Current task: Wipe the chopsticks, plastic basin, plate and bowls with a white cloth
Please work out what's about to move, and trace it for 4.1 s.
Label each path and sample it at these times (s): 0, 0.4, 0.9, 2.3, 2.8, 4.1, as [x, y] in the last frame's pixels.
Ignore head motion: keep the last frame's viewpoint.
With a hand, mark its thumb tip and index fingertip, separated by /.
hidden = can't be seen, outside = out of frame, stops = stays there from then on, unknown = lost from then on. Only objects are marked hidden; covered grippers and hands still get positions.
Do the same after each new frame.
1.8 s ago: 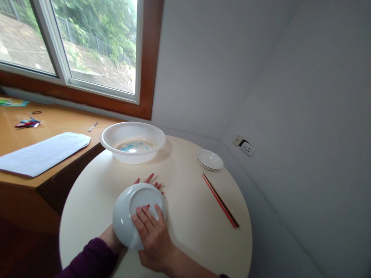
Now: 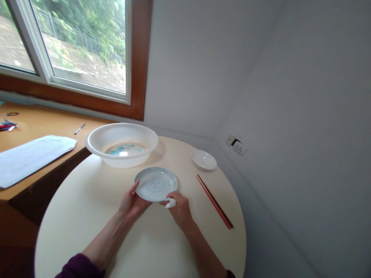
pale blue plate: [156, 184] [165, 179] [172, 169] [172, 162] stops
plain white bowl: [204, 159] [204, 159] [204, 159] [204, 159] [204, 159] [142, 190]
white cloth: [171, 203] [176, 199] [177, 185] [197, 166] [198, 164] [152, 225]
right hand: [160, 201]/[165, 200] [168, 194]/[172, 193] [173, 181]/[175, 182] [200, 170]/[198, 167] [198, 166]/[199, 166] [150, 216]/[143, 213]

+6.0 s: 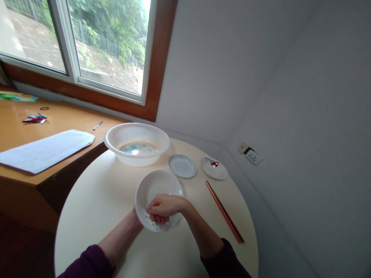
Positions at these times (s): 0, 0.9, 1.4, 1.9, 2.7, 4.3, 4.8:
plain white bowl: hidden hidden [158, 199] [157, 193] [167, 194] [157, 196] [146, 196]
white cloth: [154, 222] [136, 199] [167, 176] [170, 203] [184, 184] [161, 170] [163, 180]
right hand: [154, 214]/[151, 224] [145, 197]/[135, 192] [168, 175]/[166, 174] [170, 197]/[170, 208] [187, 181]/[187, 186] [160, 181]/[167, 159] [160, 170]/[153, 173]

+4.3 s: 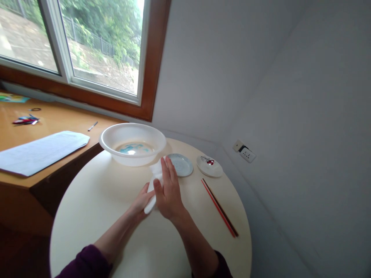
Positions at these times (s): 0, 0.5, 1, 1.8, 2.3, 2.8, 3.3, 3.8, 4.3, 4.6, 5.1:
plain white bowl: [153, 193] [143, 194] [146, 189] [153, 194] [155, 192] [157, 196] [155, 188] [163, 188] [184, 163] stops
white cloth: [157, 168] [159, 178] [160, 186] [166, 185] [171, 184] [171, 199] [171, 216] [173, 219] [177, 182] [177, 179] [177, 179]
right hand: [155, 179]/[162, 158] [156, 168]/[150, 172] [161, 191]/[147, 184] [169, 175]/[151, 185] [173, 186]/[163, 188] [172, 176]/[154, 181] [174, 194]/[163, 196] [171, 198]/[167, 206] [181, 172]/[179, 176] stops

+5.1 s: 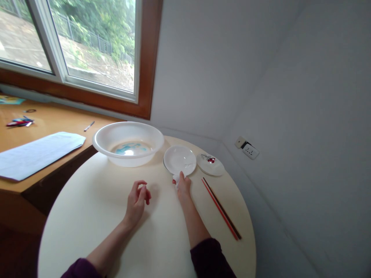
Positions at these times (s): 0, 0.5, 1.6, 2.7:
white cloth: [176, 179] [176, 179] [173, 180] [206, 173]
right hand: [180, 169]/[178, 175] [181, 169]/[178, 175] [173, 173]/[172, 177] [207, 175]/[205, 172]

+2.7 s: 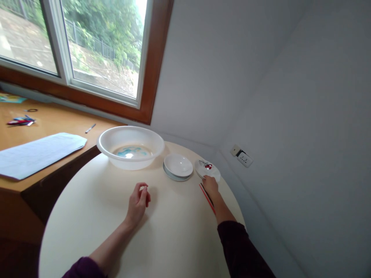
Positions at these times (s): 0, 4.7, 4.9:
white bowl with red flower pattern: [208, 170] hidden [152, 199]
white cloth: [203, 178] [145, 224] [147, 224]
right hand: [204, 180]/[202, 178] [145, 231]/[138, 216] [145, 226]/[140, 215]

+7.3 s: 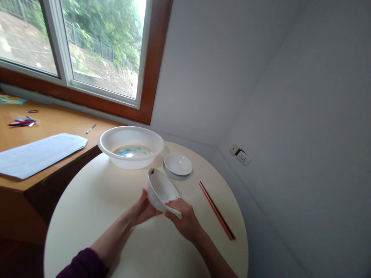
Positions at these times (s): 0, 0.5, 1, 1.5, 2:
white bowl with red flower pattern: [163, 191] [154, 197] [160, 194] [156, 198] [165, 193]
left hand: [145, 188]/[167, 192] [148, 193]/[164, 198] [141, 184]/[159, 185] [145, 185]/[165, 189] [144, 187]/[150, 187]
right hand: [164, 215]/[163, 210] [164, 222]/[163, 214] [165, 218]/[165, 214] [170, 219]/[170, 215] [189, 193]/[176, 196]

